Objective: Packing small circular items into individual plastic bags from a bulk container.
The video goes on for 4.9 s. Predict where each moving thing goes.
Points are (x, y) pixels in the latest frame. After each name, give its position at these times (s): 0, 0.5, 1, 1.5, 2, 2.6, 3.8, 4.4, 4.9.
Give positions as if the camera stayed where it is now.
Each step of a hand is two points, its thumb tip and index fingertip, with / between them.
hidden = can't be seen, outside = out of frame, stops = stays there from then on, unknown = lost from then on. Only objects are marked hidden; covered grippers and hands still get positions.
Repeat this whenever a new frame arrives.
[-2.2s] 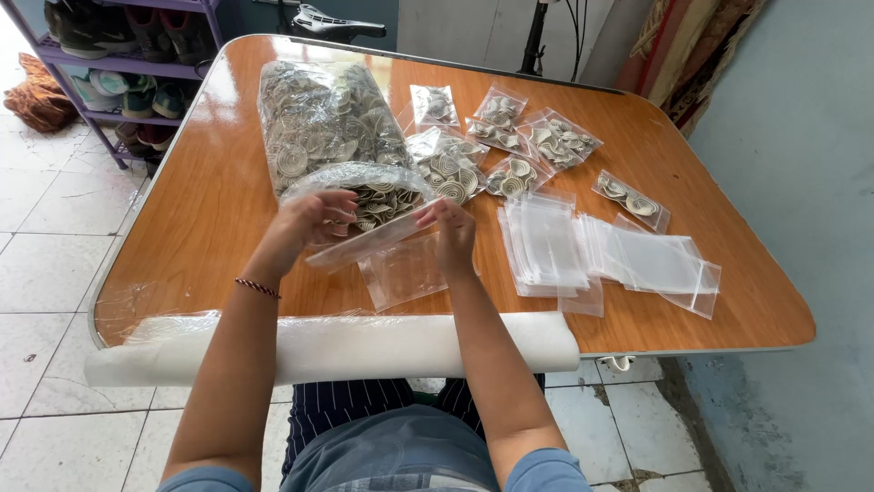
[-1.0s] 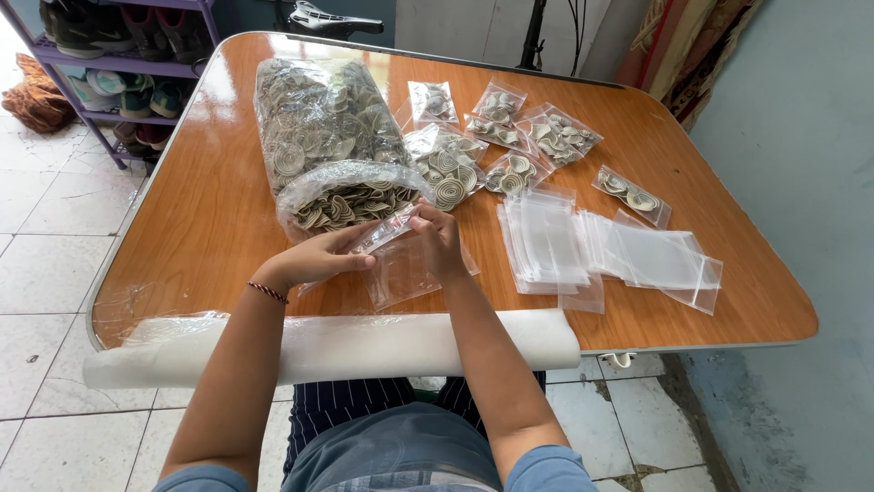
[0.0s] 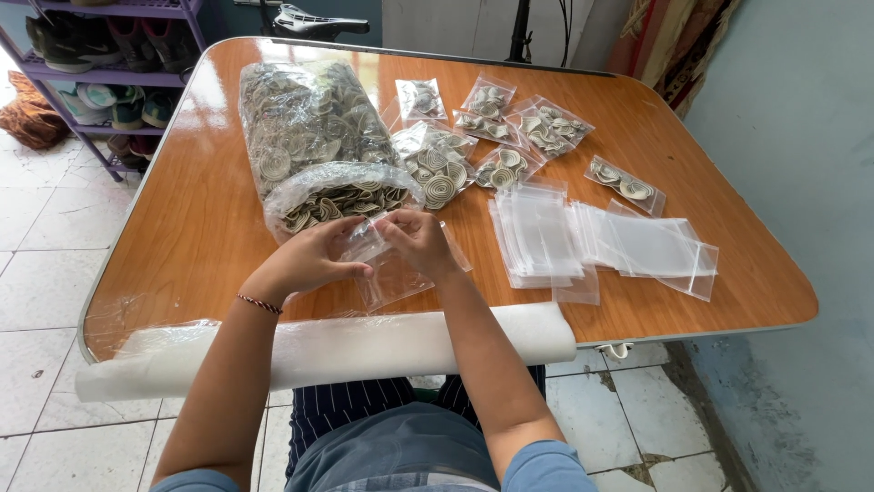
small clear zip bag: (352, 250) (351, 249) (343, 242) (324, 247) (311, 246) stops
left hand: (370, 276)/(364, 220) (368, 285)/(357, 216) (341, 293)/(325, 220) (380, 276)/(361, 202) (377, 256)/(342, 202) (368, 241)/(330, 189) stops
right hand: (379, 224)/(382, 237) (374, 229)/(376, 233) (381, 218)/(382, 225) (362, 241)/(360, 236) (379, 211)/(377, 211) (369, 236)/(354, 197) (386, 202)/(384, 196) (396, 192)/(390, 188) (387, 210)/(380, 213)

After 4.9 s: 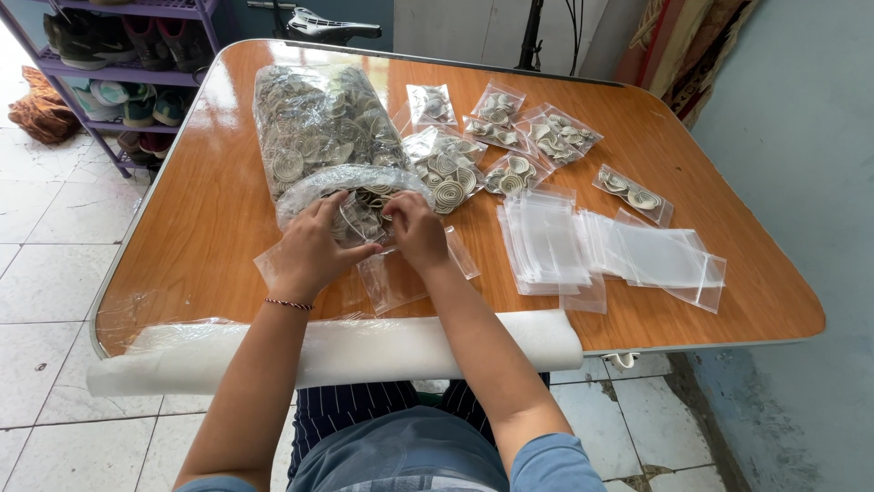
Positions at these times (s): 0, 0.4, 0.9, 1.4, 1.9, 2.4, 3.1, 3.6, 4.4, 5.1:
round spiral cracker: hidden hidden hidden hidden (388, 218) (390, 216) (407, 207) (403, 210) (380, 210) (367, 221)
right hand: (394, 213)/(387, 216) (373, 242)/(378, 216) (375, 236)/(384, 221) (379, 223)/(380, 209) (405, 220)/(391, 200) (409, 215)/(401, 199) (414, 197)/(418, 197) (382, 208)/(398, 199) (374, 219)/(383, 193) (384, 208)/(380, 212)

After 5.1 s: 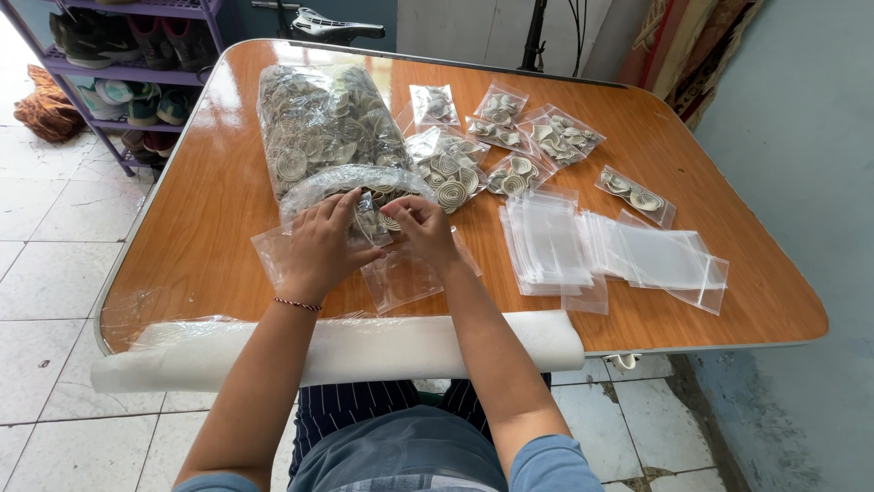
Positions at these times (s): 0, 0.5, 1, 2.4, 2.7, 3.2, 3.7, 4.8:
small clear zip bag: (317, 238) (317, 239) (316, 239) (319, 242) (320, 244) (323, 245) (322, 256) (366, 184)
round spiral cracker: (371, 219) hidden hidden hidden hidden hidden (334, 280) (362, 224)
round spiral cracker: hidden (403, 220) (397, 209) (383, 216) (372, 223) (366, 226) (326, 260) (365, 204)
left hand: (381, 256)/(358, 189) (381, 255)/(356, 190) (380, 255)/(355, 193) (384, 256)/(356, 194) (385, 254)/(355, 194) (389, 256)/(356, 194) (289, 212)/(332, 173) (358, 218)/(360, 200)
right hand: (388, 206)/(384, 211) (392, 234)/(395, 217) (396, 215)/(395, 206) (391, 205)/(395, 200) (382, 215)/(383, 210) (386, 213)/(380, 209) (365, 240)/(357, 231) (369, 224)/(369, 215)

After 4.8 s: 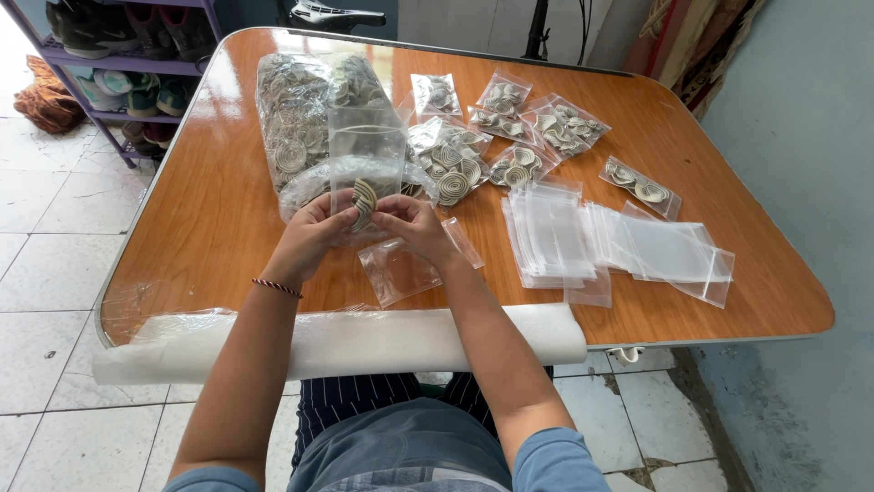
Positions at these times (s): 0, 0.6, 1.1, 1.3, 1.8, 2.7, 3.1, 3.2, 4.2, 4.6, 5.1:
small clear zip bag: (366, 175) (266, 154) (284, 155) (281, 163) (292, 161) (273, 165) (309, 179) (313, 178) (363, 210) stops
round spiral cracker: (362, 216) (313, 187) (335, 194) (333, 193) (335, 196) (309, 210) (320, 214) (321, 214) hidden hidden hidden
round spiral cracker: (365, 195) (293, 173) (311, 180) (308, 180) (310, 180) (293, 189) (310, 195) (311, 195) hidden hidden hidden
round spiral cracker: hidden hidden hidden hidden hidden (409, 197) (402, 190) (408, 182) (449, 186) (445, 187) (417, 196)
left hand: (357, 210)/(359, 192) (305, 195)/(290, 176) (326, 193)/(314, 178) (327, 186)/(313, 180) (330, 189)/(317, 172) (299, 196)/(299, 187) (315, 206)/(310, 194) (316, 206)/(308, 195) (357, 228)/(352, 206) stops
right hand: (369, 216)/(369, 207) (403, 195)/(395, 191) (350, 235)/(343, 221) (353, 232)/(348, 219) (358, 220)/(353, 209) (413, 201)/(414, 209) (408, 188)/(407, 190) (418, 181)/(415, 182) (458, 180)/(452, 173) (449, 183)/(440, 177) (434, 189)/(415, 193)

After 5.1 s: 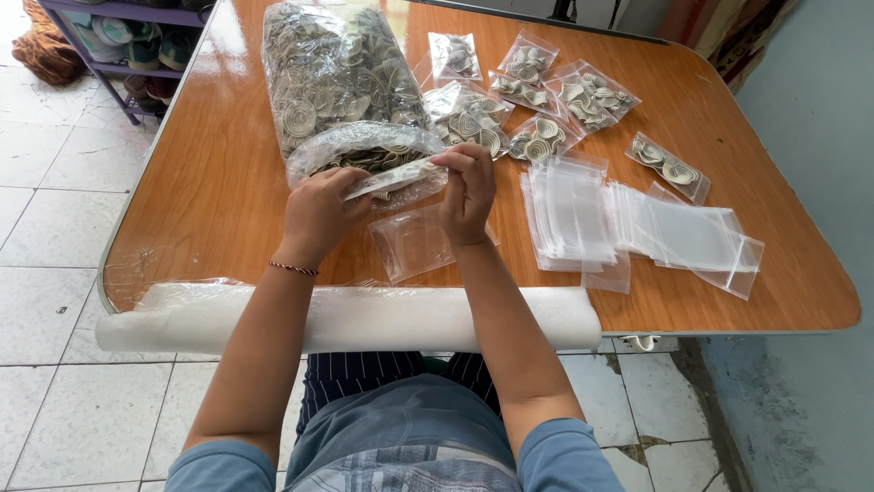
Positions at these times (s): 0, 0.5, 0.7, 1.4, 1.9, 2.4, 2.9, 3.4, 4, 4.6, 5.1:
small clear zip bag: (382, 180) (384, 177) (383, 176) (355, 154) (355, 153) (349, 169) (353, 162) (359, 165) (355, 157) (361, 169) (359, 166)
round spiral cracker: hidden hidden hidden (372, 201) (375, 193) (382, 193) (386, 188) stops
round spiral cracker: (437, 167) (430, 166) (426, 161) (348, 144) (351, 144) (350, 171) (360, 170) (366, 171) (370, 169) (379, 181) (371, 177)
left hand: (372, 199)/(367, 177) (367, 195)/(367, 175) (366, 194)/(367, 172) (374, 175)/(369, 163) (374, 176)/(373, 164) (339, 155)/(338, 151) (355, 166)/(338, 145) (355, 170)/(343, 148) (369, 178)/(359, 161) (384, 191)/(377, 172) (376, 183)/(371, 160)
right hand: (456, 160)/(434, 163) (447, 161)/(434, 160) (447, 164)/(432, 153) (384, 195)/(379, 182) (376, 206)/(377, 189) (381, 206)/(380, 191) (384, 201)/(383, 187) stops

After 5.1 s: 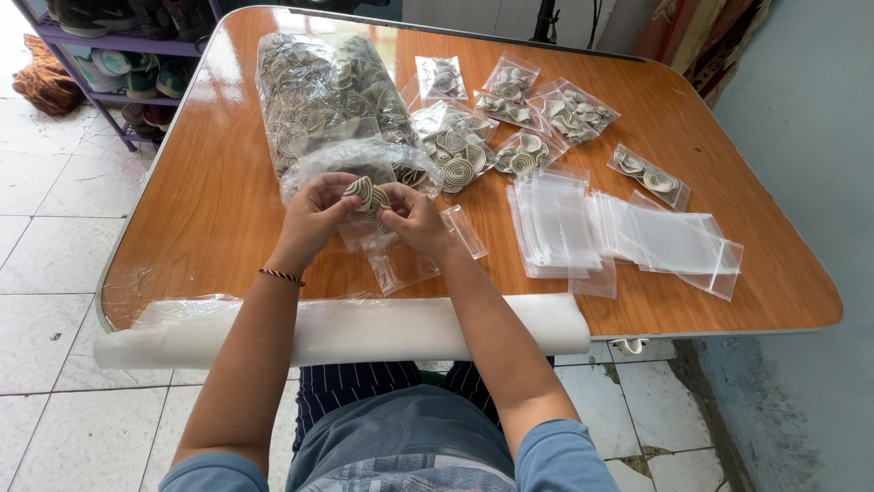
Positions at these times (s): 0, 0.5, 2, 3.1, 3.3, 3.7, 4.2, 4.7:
small clear zip bag: (350, 183) (358, 187) (364, 197) (364, 196) (364, 194) (365, 192) (370, 181) (377, 177)
round spiral cracker: (378, 202) (383, 203) (390, 226) (391, 228) (391, 225) (387, 222) stops
round spiral cracker: (361, 193) (363, 193) (365, 199) (364, 215) (366, 212) (363, 207) (368, 214) (367, 202)
left hand: (366, 199)/(361, 177) (352, 194)/(347, 170) (365, 199)/(362, 180) (364, 202)/(354, 179) (364, 201)/(351, 175) (358, 197)/(339, 158) stops
right hand: (373, 215)/(369, 197) (376, 206)/(373, 192) (382, 201)/(375, 195) (378, 201)/(373, 195) (378, 203)/(375, 197) (379, 200)/(376, 193) (383, 191)/(380, 183) (386, 200)/(386, 183)

